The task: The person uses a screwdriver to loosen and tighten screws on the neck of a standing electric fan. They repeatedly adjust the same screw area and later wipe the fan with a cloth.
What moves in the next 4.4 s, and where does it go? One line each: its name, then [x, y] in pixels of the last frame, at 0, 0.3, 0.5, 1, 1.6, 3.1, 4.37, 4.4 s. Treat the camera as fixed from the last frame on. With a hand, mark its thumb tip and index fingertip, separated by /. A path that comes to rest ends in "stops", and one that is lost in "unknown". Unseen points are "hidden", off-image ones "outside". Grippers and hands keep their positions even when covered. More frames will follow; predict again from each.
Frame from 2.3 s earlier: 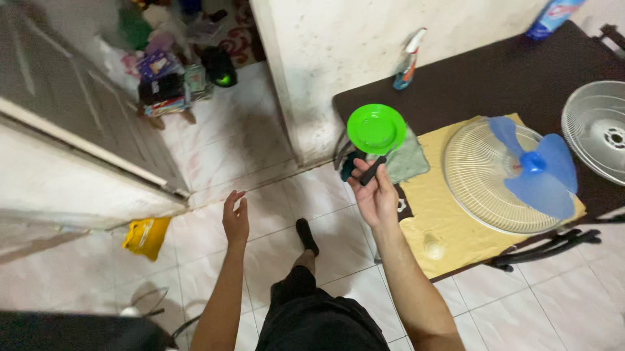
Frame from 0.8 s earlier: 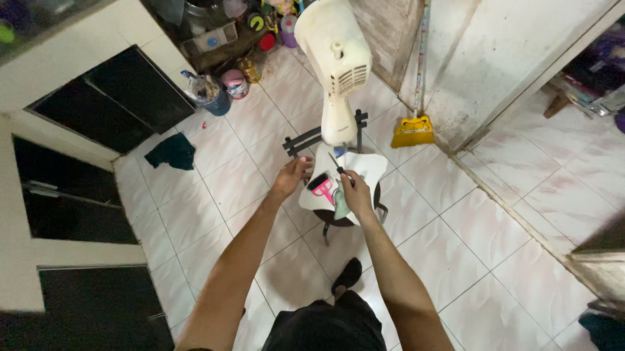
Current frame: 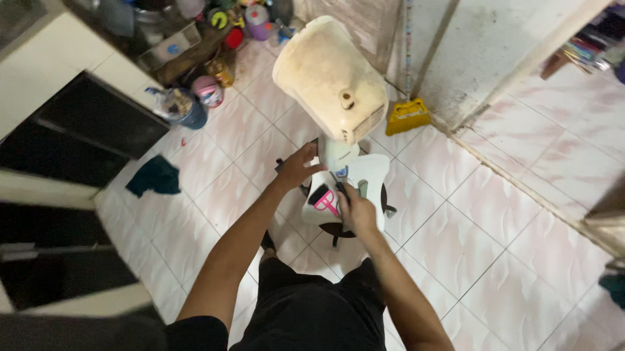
black-handled screwdriver: [341, 188] [332, 184] [333, 185] [331, 189] [331, 191] [340, 183] [330, 187] [328, 186]
cream standing fan body: [338, 148] [338, 148] [327, 144] [328, 144] [328, 141] [322, 134] [332, 136] [332, 135]
left hand: [325, 169]/[321, 149] [317, 168]/[316, 151] [316, 167]/[315, 152] [315, 170]/[316, 153] [314, 169]/[314, 155] [323, 149]/[327, 120] [325, 146]/[336, 118] [324, 147]/[335, 118]
right hand: [339, 194]/[344, 184] [335, 184]/[332, 196] [330, 188]/[338, 190] [333, 183]/[328, 200] [329, 191]/[327, 195] [342, 185]/[346, 185] [329, 192]/[335, 191] [327, 192]/[334, 190]

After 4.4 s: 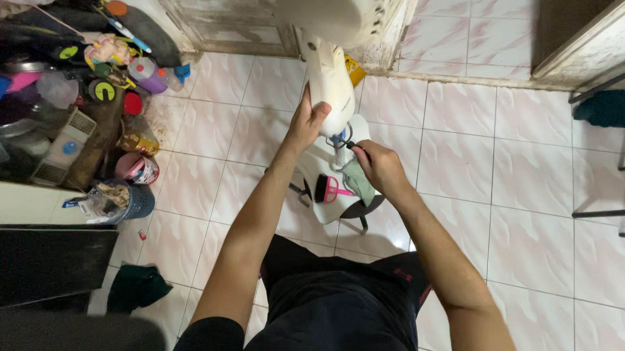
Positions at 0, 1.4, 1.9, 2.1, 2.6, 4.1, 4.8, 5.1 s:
cream standing fan body: [330, 88] [329, 91] [330, 90] [331, 91] [330, 96] [329, 99] [325, 101] [325, 102]
left hand: [328, 106]/[318, 76] [320, 132]/[312, 119] [321, 130]/[313, 117] [320, 130]/[315, 117] [316, 140]/[314, 119] [322, 143]/[314, 125] stops
right hand: [354, 150]/[358, 146] [350, 154]/[357, 148] [354, 149]/[357, 151] [357, 143]/[352, 162] [352, 155]/[356, 157] [351, 159]/[357, 157] [353, 148]/[357, 156] [353, 153]/[357, 150]

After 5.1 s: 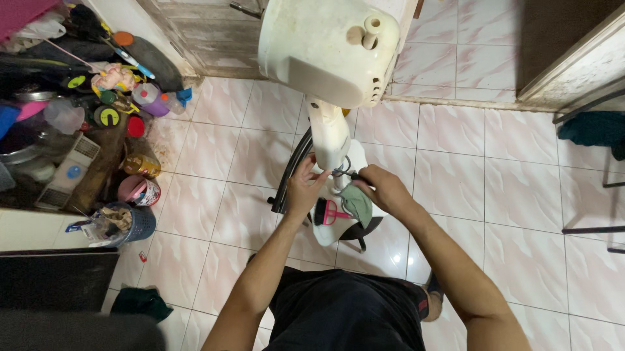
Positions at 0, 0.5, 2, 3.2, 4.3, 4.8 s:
left hand: [328, 173]/[317, 153] [327, 171]/[316, 154] [325, 175]/[311, 160] [330, 171]/[336, 171] [322, 170]/[326, 168] [329, 174]/[335, 171]

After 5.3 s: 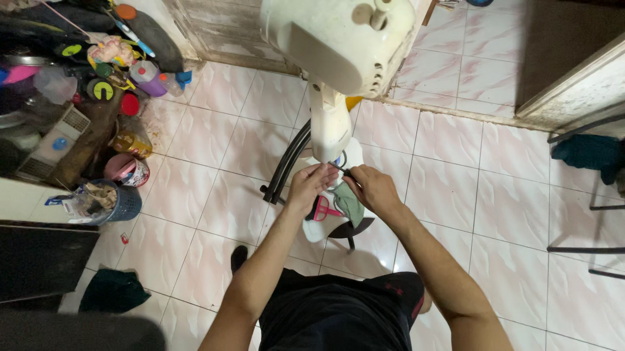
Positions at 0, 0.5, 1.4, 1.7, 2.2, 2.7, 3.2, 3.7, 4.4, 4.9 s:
left hand: [324, 166]/[331, 165] [323, 165]/[330, 164] [323, 158]/[317, 139] [323, 159]/[317, 142] [325, 160]/[319, 142] [321, 161]/[315, 142] [322, 161]/[315, 143] [322, 162]/[316, 143] [323, 161]/[315, 143] [329, 164]/[336, 165]
right hand: [345, 180]/[352, 177] [344, 183]/[353, 179] [347, 176]/[355, 171] [349, 173]/[348, 176] [351, 166]/[353, 187] [348, 167]/[348, 181] [350, 169]/[347, 181] [353, 169]/[353, 178] [350, 166]/[347, 181] [344, 177]/[349, 175]

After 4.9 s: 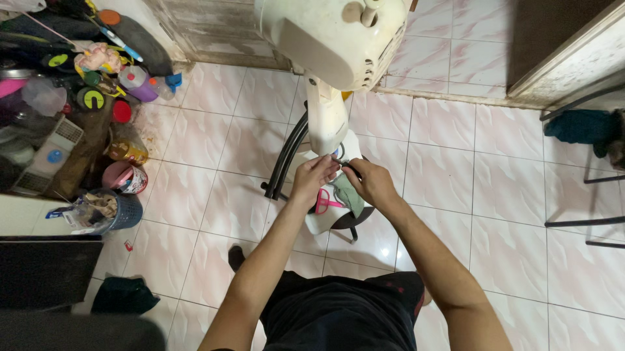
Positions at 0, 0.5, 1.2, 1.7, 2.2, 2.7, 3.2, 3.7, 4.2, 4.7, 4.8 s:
left hand: [327, 158]/[334, 159] [330, 159]/[335, 157] [322, 153]/[314, 133] [322, 154]/[316, 135] [322, 155]/[316, 137] [320, 155]/[315, 137] [322, 154]/[316, 136] [320, 154]/[315, 136] [320, 153]/[314, 134] [324, 159]/[327, 159] [325, 161]/[334, 161]

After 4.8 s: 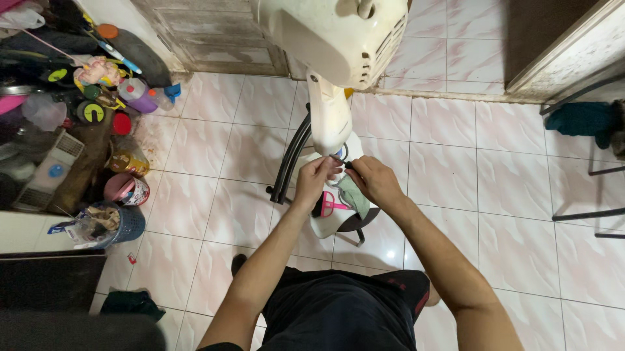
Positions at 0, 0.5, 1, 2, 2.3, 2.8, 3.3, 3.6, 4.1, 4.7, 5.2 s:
left hand: [330, 160]/[338, 160] [327, 157]/[332, 159] [323, 155]/[317, 134] [324, 152]/[318, 135] stops
right hand: [347, 172]/[354, 169] [347, 169]/[353, 166] [343, 170]/[352, 167] [338, 163]/[353, 167] [343, 167]/[353, 165] [344, 170]/[356, 170] [341, 169]/[354, 168] [344, 170]/[353, 164] [354, 158]/[350, 175] [360, 158]/[354, 176] [359, 161]/[358, 169]

